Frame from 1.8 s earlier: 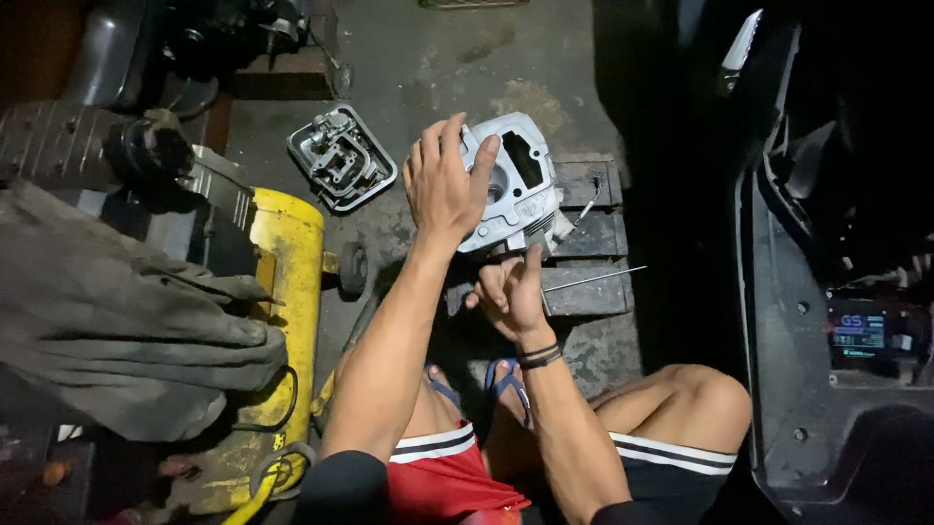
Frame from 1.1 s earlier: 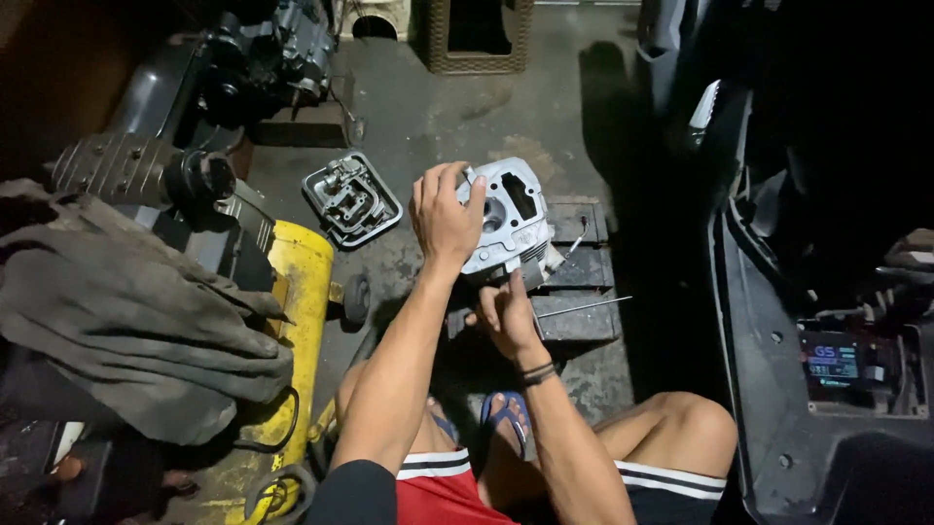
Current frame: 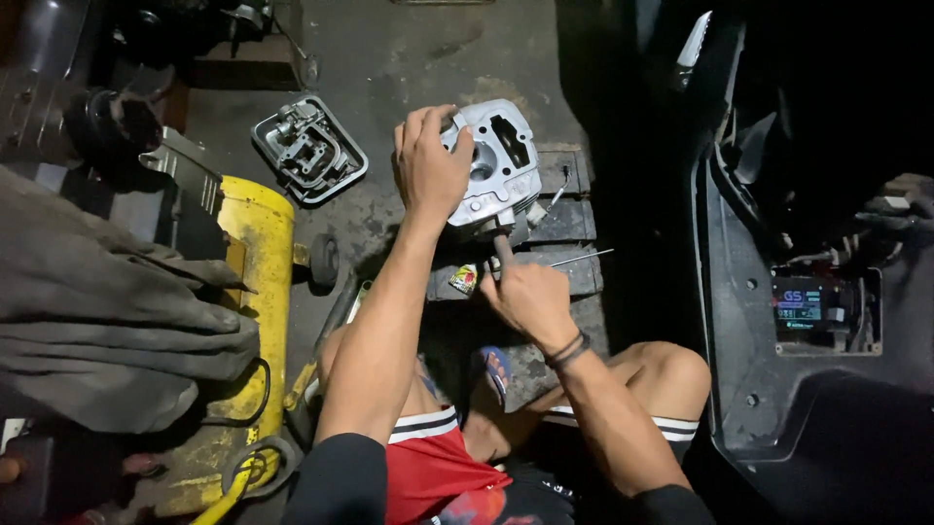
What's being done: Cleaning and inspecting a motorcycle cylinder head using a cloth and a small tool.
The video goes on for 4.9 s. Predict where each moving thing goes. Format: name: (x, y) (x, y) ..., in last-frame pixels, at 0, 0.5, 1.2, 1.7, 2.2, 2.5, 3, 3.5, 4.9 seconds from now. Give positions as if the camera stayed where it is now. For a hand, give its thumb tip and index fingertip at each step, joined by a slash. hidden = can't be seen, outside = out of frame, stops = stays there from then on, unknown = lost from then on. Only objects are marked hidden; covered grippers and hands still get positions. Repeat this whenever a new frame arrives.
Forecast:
stained white cloth: (534, 214) (534, 214) (608, 182) (597, 225) (546, 204) (545, 222) (550, 203) stops
left hand: (466, 132)/(453, 113) (464, 130)/(452, 110) (466, 129)/(441, 104) (594, 262)/(608, 193) (561, 222)/(552, 184) (561, 230)/(553, 204) (570, 216)/(548, 194) (581, 221)/(557, 172) (491, 161)/(516, 144)
right hand: (491, 279)/(503, 239) (546, 268)/(548, 230) (625, 207)/(667, 159) (615, 220)/(632, 166) (578, 226)/(601, 127) (572, 226)/(590, 134) (569, 240)/(574, 205) (560, 222)/(563, 199) (585, 234)/(598, 185)

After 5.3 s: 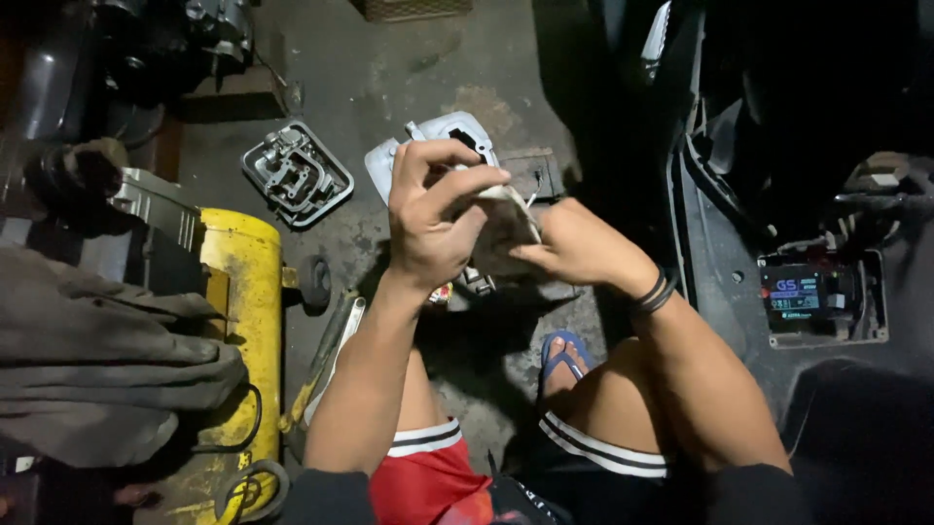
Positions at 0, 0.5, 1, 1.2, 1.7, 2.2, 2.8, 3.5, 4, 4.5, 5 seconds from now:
stained white cloth: (505, 226) (539, 258) (517, 322) (515, 326) (506, 294) (494, 262) (516, 242) (515, 255) (478, 244) (476, 243) (457, 241)
left hand: (484, 188)/(508, 174) (547, 282)/(542, 210) (526, 336)/(496, 304) (522, 338)/(490, 307) (508, 282)/(467, 268) (457, 224)/(455, 209) (509, 212)/(538, 187) (509, 234)/(527, 212) (414, 201)/(431, 190) (456, 219)/(475, 209) (438, 207)/(451, 213)
right hand: (511, 255)/(559, 263) (554, 300)/(550, 294) (510, 367)/(562, 342) (509, 371)/(556, 345) (517, 345)/(540, 313) (536, 292)/(502, 240) (519, 295)/(555, 289) (531, 278)/(542, 284) (568, 280)/(588, 291) (500, 322)/(517, 285) (500, 299)/(494, 274)

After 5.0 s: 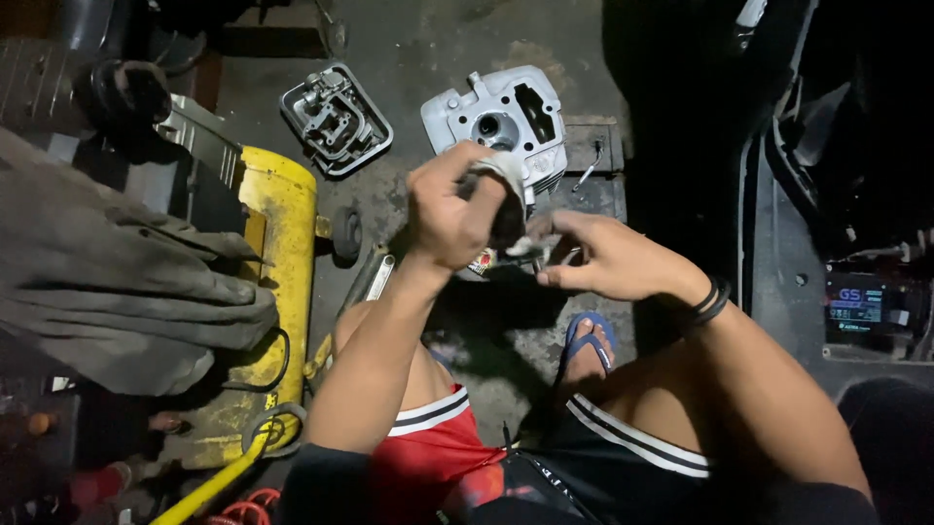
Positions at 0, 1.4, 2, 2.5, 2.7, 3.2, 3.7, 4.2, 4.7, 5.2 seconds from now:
stained white cloth: (506, 209) (550, 243) (527, 234) (535, 236) (538, 244) (513, 247) (510, 275) (593, 267) (588, 253) (582, 238)
left hand: (496, 169)/(509, 178) (566, 241)/(545, 213) (535, 205)/(508, 194) (537, 208)/(527, 201) (536, 198)/(530, 189) (497, 168)/(504, 155) (507, 183)/(521, 145) (536, 301)/(585, 168) (550, 237)/(566, 243) (523, 206)/(542, 219)
right hand: (543, 275)/(537, 248) (541, 295)/(558, 276) (534, 286)/(573, 292) (556, 263)/(594, 276) (539, 291)/(569, 293) (534, 335)/(587, 329) (527, 342)/(587, 338) (618, 296)/(603, 296) (625, 258)/(627, 292) (631, 253)/(624, 275)

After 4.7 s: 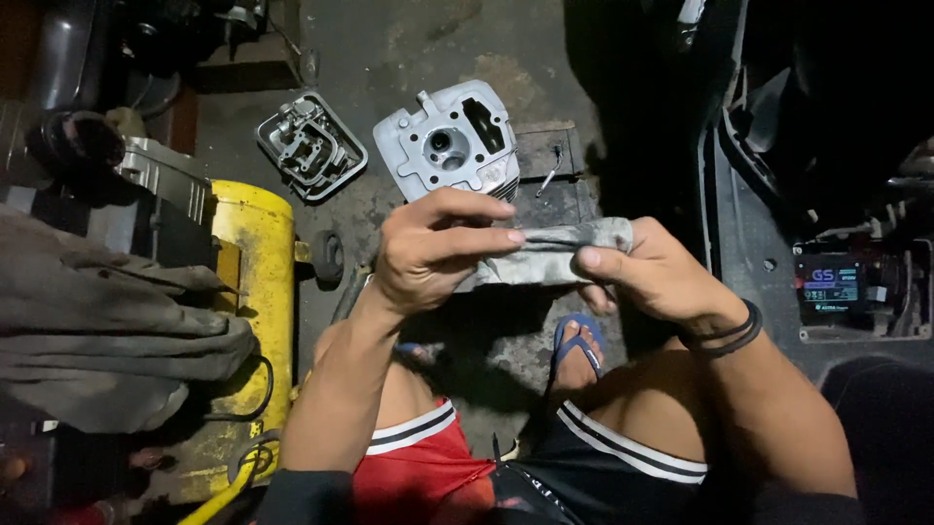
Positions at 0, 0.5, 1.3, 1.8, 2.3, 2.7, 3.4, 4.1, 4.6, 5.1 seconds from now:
stained white cloth: (544, 252) (535, 238) (502, 232) (528, 280) (511, 306) (565, 271) (554, 255) (534, 267) (569, 264) (566, 272)
left hand: (501, 239)/(516, 244) (471, 211)/(487, 222) (430, 207)/(443, 212) (528, 248)/(532, 245) (539, 245)/(551, 216) (543, 292)/(564, 252) (542, 274)/(539, 230) (540, 334)/(545, 190) (558, 275)/(566, 246) (558, 283)/(567, 243)
right hand: (585, 254)/(591, 287) (589, 248)/(587, 271) (545, 286)/(523, 268) (529, 305)/(530, 309) (539, 335)/(577, 373) (568, 294)/(571, 324) (595, 277)/(637, 312) (573, 284)/(638, 319) (561, 316)/(610, 326) (640, 302)/(525, 299)

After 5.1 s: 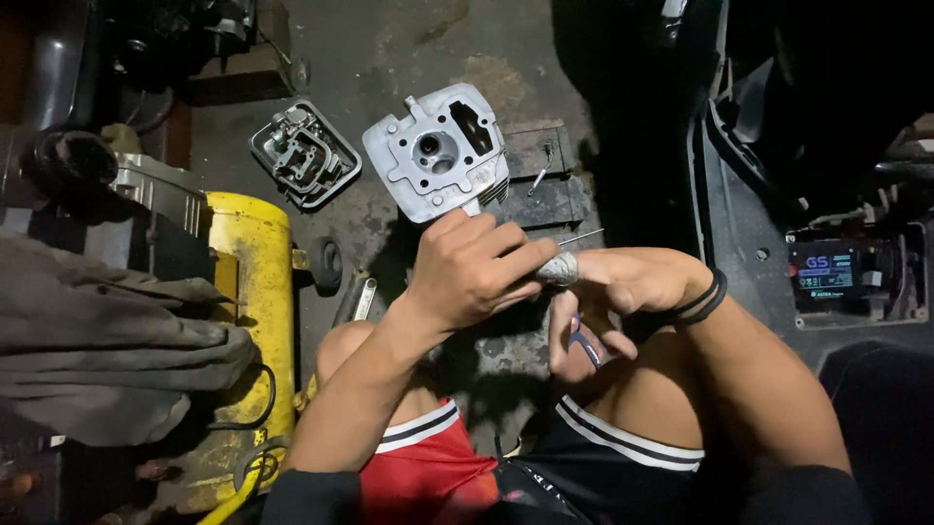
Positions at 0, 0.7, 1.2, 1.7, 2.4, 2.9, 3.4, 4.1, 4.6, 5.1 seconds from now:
stained white cloth: (556, 268) (561, 246) (540, 226) (539, 236) (467, 240) (550, 268) (558, 248) (544, 246) (549, 241) (554, 249)
left hand: (548, 280)/(556, 240) (531, 270)/(542, 204) (505, 246)/(522, 219) (525, 321)/(531, 288) (348, 243)/(467, 139) (504, 277)/(515, 266) (496, 249)/(511, 256) (530, 276)/(503, 214) (527, 272)/(506, 205) (562, 292)/(509, 155)
right hand: (629, 296)/(518, 297) (724, 269)/(564, 244) (635, 282)/(571, 223) (573, 239)/(621, 229) (518, 350)/(580, 334) (554, 286)/(596, 331) (584, 256)/(615, 310) (585, 253)/(548, 254) (594, 246)/(625, 312) (598, 261)/(640, 336)

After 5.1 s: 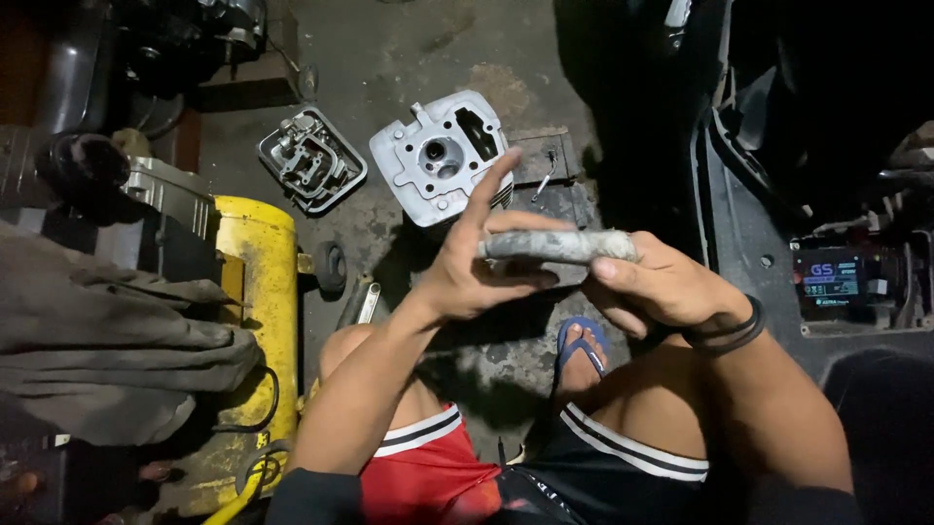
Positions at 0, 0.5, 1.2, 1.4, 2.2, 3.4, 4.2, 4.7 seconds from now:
stained white cloth: (552, 249) (568, 239) (521, 226) (543, 234) (568, 247) (540, 233) (536, 215) (510, 245)
left hand: (560, 292)/(507, 156) (555, 299)/(546, 276) (483, 269)/(510, 155) (507, 235)/(472, 184) (551, 281)/(561, 231) (528, 301)/(533, 216) (510, 299)/(517, 263) (487, 323)/(507, 286)
right hand: (595, 261)/(637, 336) (611, 284)/(568, 186) (540, 281)/(594, 291) (536, 251)/(575, 282) (565, 274)/(586, 301) (588, 260)/(603, 244) (617, 220)/(576, 165) (573, 236)/(536, 199)

